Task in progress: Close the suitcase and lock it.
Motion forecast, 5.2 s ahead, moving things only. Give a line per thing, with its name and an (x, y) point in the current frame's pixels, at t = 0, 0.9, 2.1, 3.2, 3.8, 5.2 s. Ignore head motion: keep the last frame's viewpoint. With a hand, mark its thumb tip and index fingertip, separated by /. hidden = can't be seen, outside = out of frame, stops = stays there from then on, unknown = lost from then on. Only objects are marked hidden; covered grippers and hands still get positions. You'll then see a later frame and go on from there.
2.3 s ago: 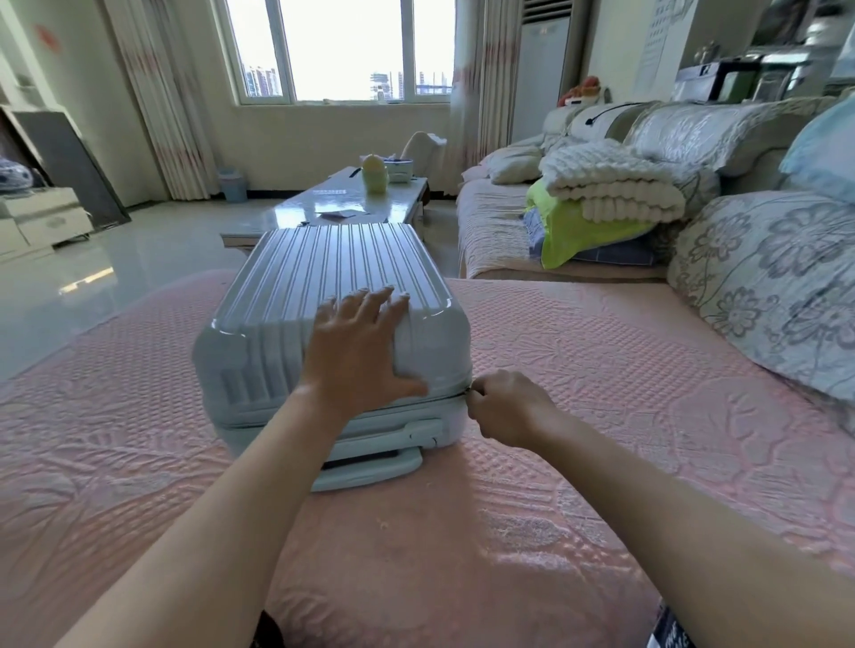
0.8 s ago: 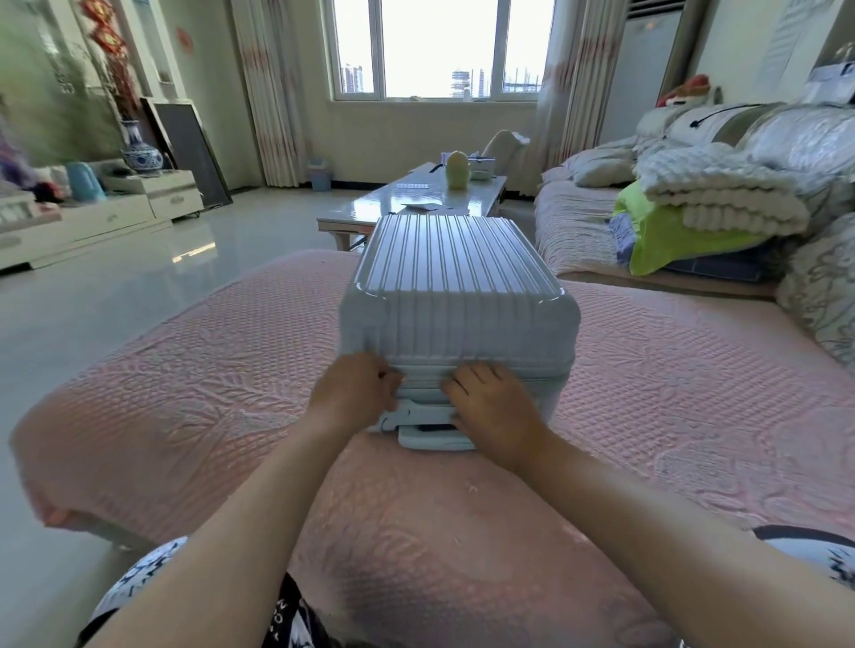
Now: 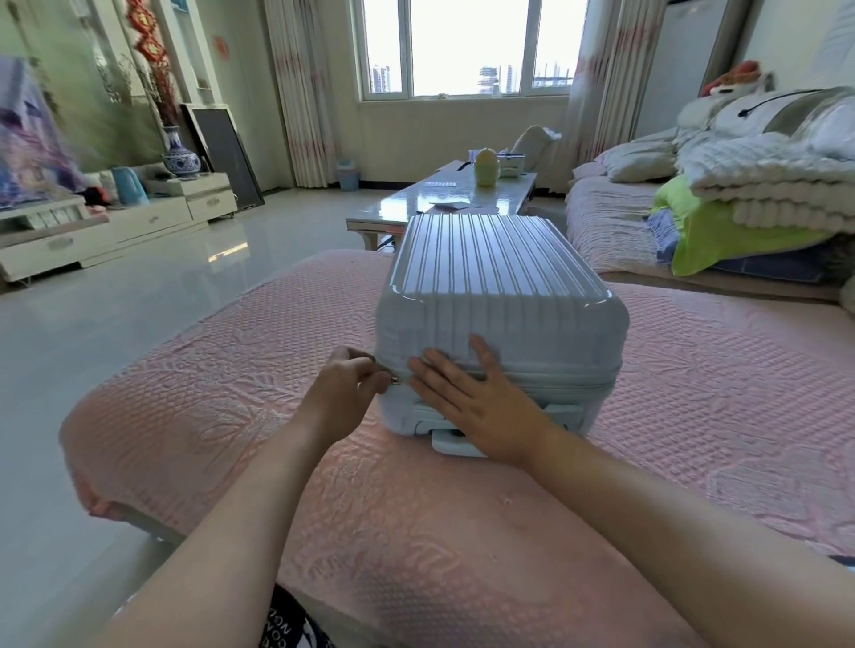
pale blue ribbed suitcase: (497, 321) (582, 306) (615, 296) (656, 326) (682, 314) (715, 323)
left hand: (383, 380)/(385, 388) (550, 353)/(573, 358) (584, 360)/(587, 347) (853, 322)/(772, 292) outside/(812, 278) (661, 331)/(674, 324)
right hand: (451, 407)/(421, 368) (584, 402)/(583, 337) (697, 380)/(692, 363) outside (717, 399)/(710, 413) (682, 425)/(716, 319)

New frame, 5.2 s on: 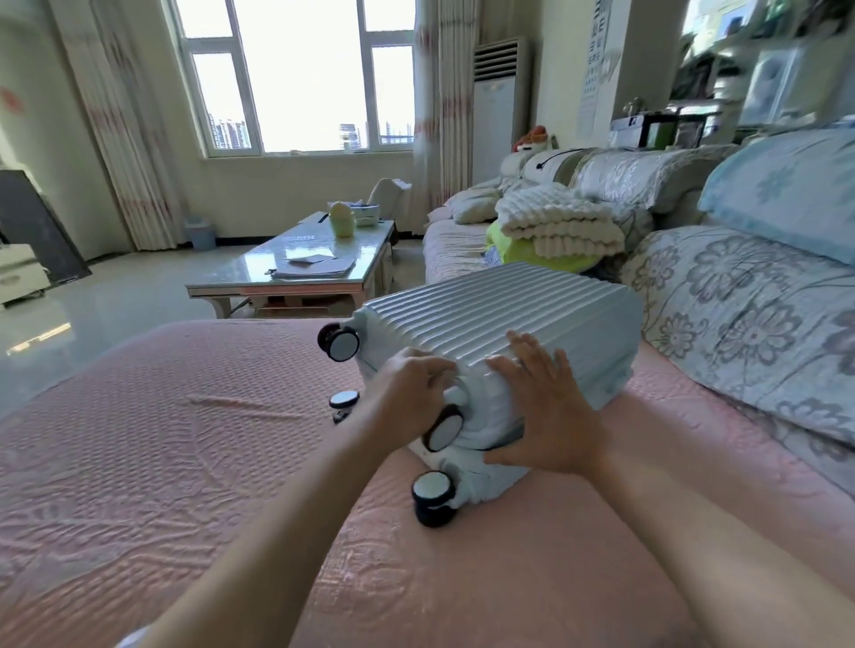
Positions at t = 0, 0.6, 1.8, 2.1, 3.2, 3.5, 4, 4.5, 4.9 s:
pale blue ribbed suitcase: (488, 358) (524, 356) (512, 357) (539, 367) (536, 367) (533, 366) (542, 359) (564, 363) (571, 372)
left hand: (446, 374)/(458, 365) (545, 387)/(563, 347) (490, 324)/(481, 302) (524, 346)/(521, 341) (431, 392)/(439, 403) (425, 382)/(429, 391) (450, 421)/(443, 441) (539, 453)/(542, 476) (501, 410)/(534, 433)
right hand: (481, 454)/(491, 353) (608, 431)/(609, 452) (508, 375)/(517, 327) (610, 395)/(579, 346) (468, 434)/(468, 362) (459, 406)/(474, 347) (488, 385)/(485, 331) (532, 474)/(549, 468) (537, 449)/(542, 460)

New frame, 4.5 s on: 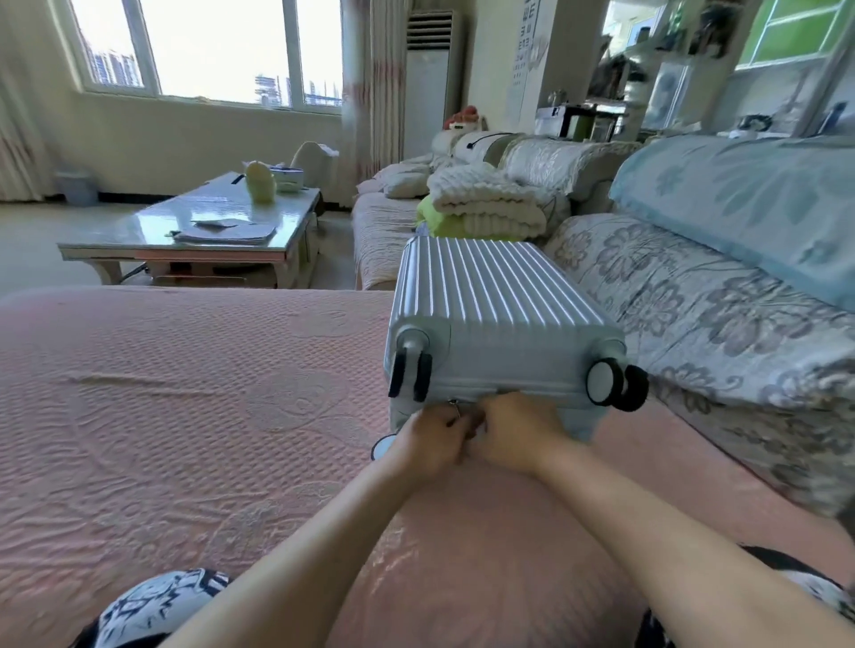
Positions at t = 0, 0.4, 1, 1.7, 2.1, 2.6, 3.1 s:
pale blue ribbed suitcase: (494, 331) (501, 339) (508, 338) (491, 333) (435, 334) (407, 332) (360, 325)
left hand: (469, 417)/(471, 439) (435, 376)/(465, 397) (586, 321)/(605, 301) (607, 350)/(582, 367) (428, 350)/(407, 351) (375, 415)/(372, 320) (278, 375)/(268, 292)
right hand: (462, 437)/(477, 431) (467, 415)/(471, 425) (608, 419)/(596, 414) (586, 409)/(592, 434) (468, 402)/(454, 391) (424, 387)/(432, 299) (399, 373)/(388, 301)

